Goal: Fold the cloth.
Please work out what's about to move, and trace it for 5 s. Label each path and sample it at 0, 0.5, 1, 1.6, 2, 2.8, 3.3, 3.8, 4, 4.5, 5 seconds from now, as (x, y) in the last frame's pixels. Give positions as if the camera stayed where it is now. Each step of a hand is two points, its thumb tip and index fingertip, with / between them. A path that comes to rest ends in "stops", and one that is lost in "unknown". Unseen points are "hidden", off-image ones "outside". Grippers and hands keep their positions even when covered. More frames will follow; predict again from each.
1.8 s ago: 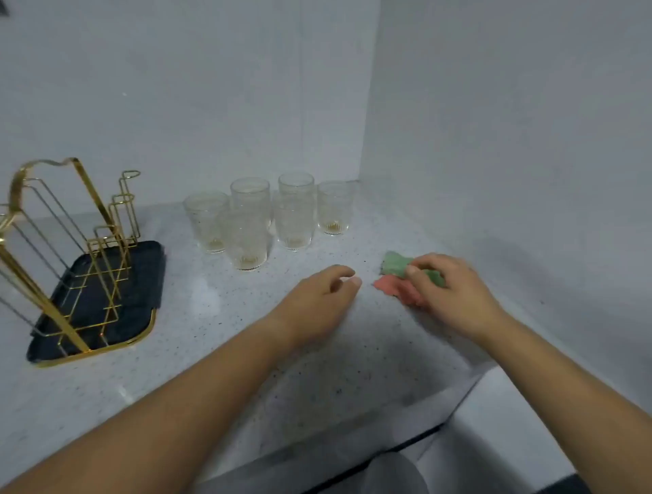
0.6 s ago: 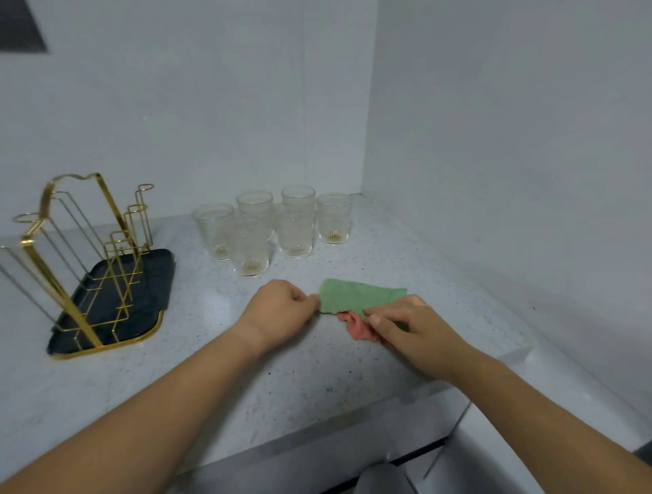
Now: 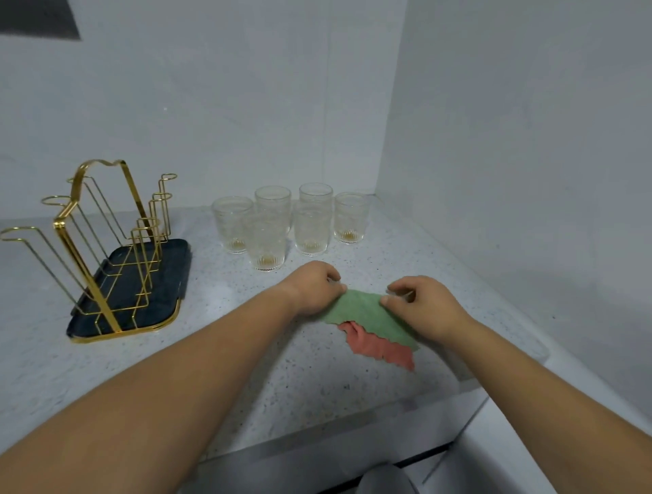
green and pink cloth: (371, 325) (309, 327) (301, 321) (298, 322) (303, 324) (287, 328) (326, 328) (323, 325) (328, 323) (324, 323) (323, 293)
left hand: (344, 286)/(339, 286) (272, 295)/(262, 297) (264, 281)/(262, 278) (264, 327)/(264, 314) (265, 314)/(263, 322) (269, 292)/(255, 304) (315, 288)/(320, 289) (290, 294)/(300, 295) (292, 293)/(300, 293) (279, 251)/(231, 231) (284, 249)/(247, 232)
right hand: (381, 297)/(385, 290) (322, 303)/(322, 304) (314, 340)/(324, 326) (326, 327)/(329, 329) (336, 309)/(338, 317) (304, 316)/(298, 304) (350, 282)/(337, 289) (322, 309)/(332, 299) (335, 304)/(341, 291) (316, 310)/(333, 294) (324, 266)/(329, 273)

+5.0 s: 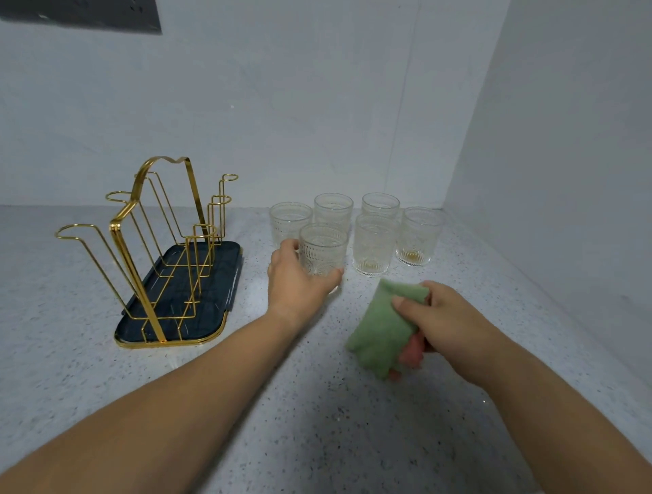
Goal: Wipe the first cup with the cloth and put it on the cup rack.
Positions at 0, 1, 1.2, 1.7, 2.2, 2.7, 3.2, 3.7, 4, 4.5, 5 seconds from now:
green and pink cloth: (388, 329) (331, 241) (308, 278) (305, 266) (304, 256) (313, 254) (311, 272) (296, 304) (304, 279) (337, 251) (340, 243)
clear textured glass cup: (322, 259) (308, 287) (292, 281) (289, 289) (289, 288) (296, 287) (294, 286) (287, 287) (290, 288) (309, 286) (311, 294)
left hand: (344, 268)/(304, 243) (308, 265)/(324, 266) (288, 257)/(321, 263) (283, 263)/(321, 265) (275, 264)/(316, 264) (282, 267)/(317, 266) (285, 265)/(318, 267) (285, 257)/(312, 271) (272, 267)/(315, 267) (287, 269)/(324, 267) (299, 275)/(332, 269)
right hand: (392, 298)/(396, 305) (328, 251)/(324, 210) (299, 301)/(306, 251) (297, 286)/(297, 240) (298, 275)/(297, 230) (308, 271)/(300, 228) (306, 294)/(302, 248) (291, 331)/(294, 274) (299, 303)/(299, 255) (337, 268)/(328, 229) (349, 251)/(333, 219)

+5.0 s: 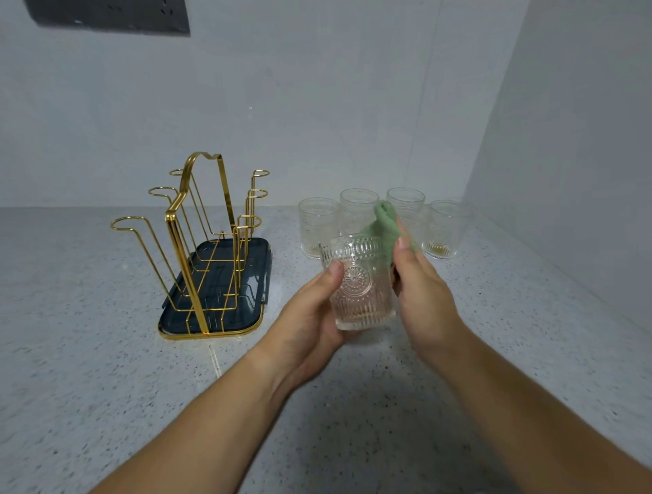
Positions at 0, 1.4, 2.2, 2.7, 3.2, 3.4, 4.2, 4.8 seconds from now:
green and pink cloth: (386, 230) (390, 230) (350, 321) (344, 321) (348, 315) (352, 316) (370, 294) (345, 301)
clear textured glass cup: (358, 281) (359, 279) (366, 299) (367, 304) (365, 309) (366, 307) (377, 284) (364, 287)
left hand: (344, 263)/(373, 258) (347, 265)/(357, 258) (357, 259)/(374, 275) (359, 281)/(364, 285) (359, 274)/(373, 296) (365, 271)/(371, 297) (362, 271)/(362, 273) (338, 255)/(354, 292)
right hand: (396, 237)/(377, 208) (404, 198)/(369, 207) (372, 346)/(345, 321) (364, 363)/(337, 330) (359, 381)/(342, 352) (367, 351)/(341, 341) (373, 293)/(352, 291) (362, 325)/(336, 302)

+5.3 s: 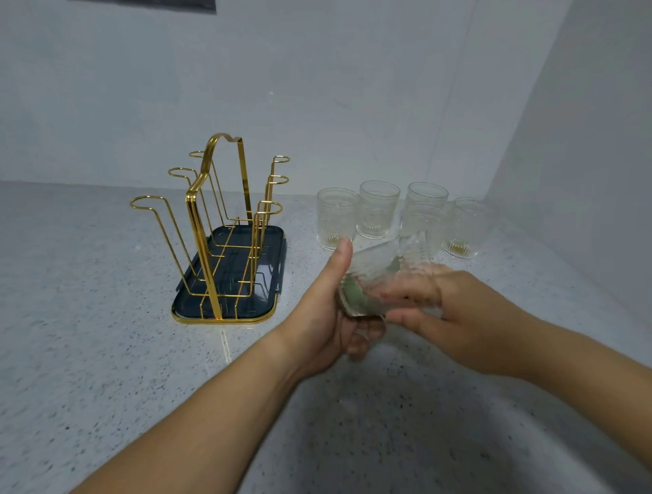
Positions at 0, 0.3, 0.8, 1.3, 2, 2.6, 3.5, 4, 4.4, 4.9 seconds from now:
green and pink cloth: (365, 291) (398, 301) (373, 301) (365, 308) (386, 296) (426, 253) (428, 270) (407, 278) (424, 274) (411, 282)
clear textured glass cup: (388, 279) (400, 291) (392, 296) (386, 299) (391, 281) (379, 266) (378, 273) (376, 275) (388, 281) (378, 285)
left hand: (350, 236)/(409, 281) (393, 282)/(384, 267) (370, 258)/(395, 297) (363, 255)/(396, 291) (380, 269)/(400, 282) (372, 262)/(371, 258) (372, 261)/(394, 271) (360, 249)/(403, 274) (410, 309)/(379, 266) (375, 252)/(416, 271)
right hand: (382, 310)/(363, 301) (398, 271)/(371, 295) (387, 348)/(362, 321) (380, 347)/(367, 321) (395, 310)/(389, 299) (447, 233)/(431, 257) (441, 279)/(435, 252) (422, 266)/(404, 293) (430, 249)/(405, 277) (412, 273)/(401, 296)

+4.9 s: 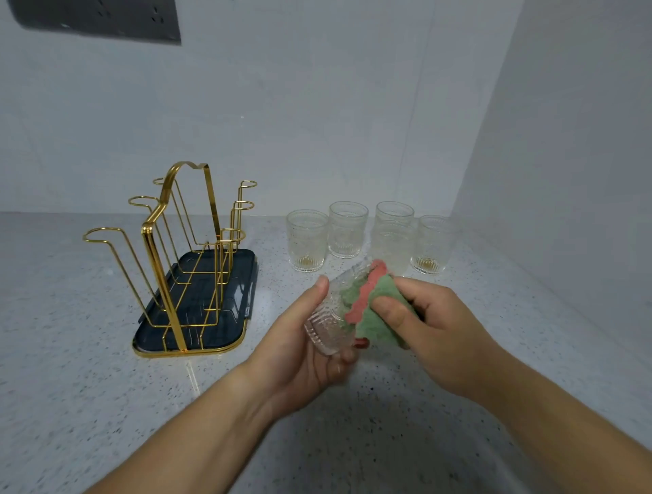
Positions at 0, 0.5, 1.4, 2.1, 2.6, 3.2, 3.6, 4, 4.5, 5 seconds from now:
green and pink cloth: (373, 305) (388, 300) (410, 337) (400, 434) (438, 457) (434, 421) (416, 428) (450, 466) (473, 371) (383, 421)
clear textured glass cup: (342, 309) (353, 308) (357, 324) (331, 375) (344, 401) (346, 390) (345, 413) (342, 422) (342, 431) (286, 340)
left hand: (337, 276)/(379, 293) (359, 296)/(358, 300) (343, 279)/(391, 317) (305, 320)/(366, 412) (344, 355)/(374, 385) (350, 373)/(350, 379) (381, 463)/(369, 376) (328, 383)/(405, 426) (330, 453)/(392, 413) (299, 311)/(351, 293)
right hand: (373, 295)/(365, 318) (390, 280)/(368, 301) (402, 317)/(391, 341) (387, 360)/(367, 386) (415, 357)/(374, 385) (412, 338)/(371, 361) (398, 351)/(370, 378) (425, 365)/(376, 392) (457, 314)/(414, 328) (378, 350)/(339, 308)

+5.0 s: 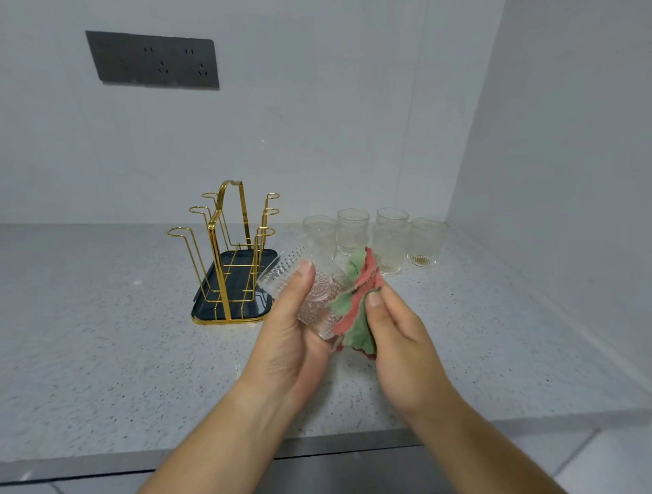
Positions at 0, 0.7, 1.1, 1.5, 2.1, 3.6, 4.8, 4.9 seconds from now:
green and pink cloth: (358, 305) (364, 315) (350, 320) (346, 337) (355, 351) (433, 353) hidden hidden
clear textured glass cup: (307, 290) (316, 285) (301, 281) (312, 285) (328, 288) (317, 281) (185, 140) (184, 144)
left hand: (315, 270)/(348, 262) (337, 281)/(322, 258) (320, 269)/(302, 249) (333, 281)/(315, 262) (361, 298)/(333, 270) (341, 289)/(319, 262) (193, 130)/(190, 120) (189, 134)/(188, 125)
right hand: (364, 293)/(339, 268) (397, 267)/(327, 275) (408, 273)/(327, 274) (388, 295)/(321, 285) (380, 297)/(332, 296) (350, 278)/(298, 292) (171, 89)/(190, 109) (175, 101)/(189, 116)

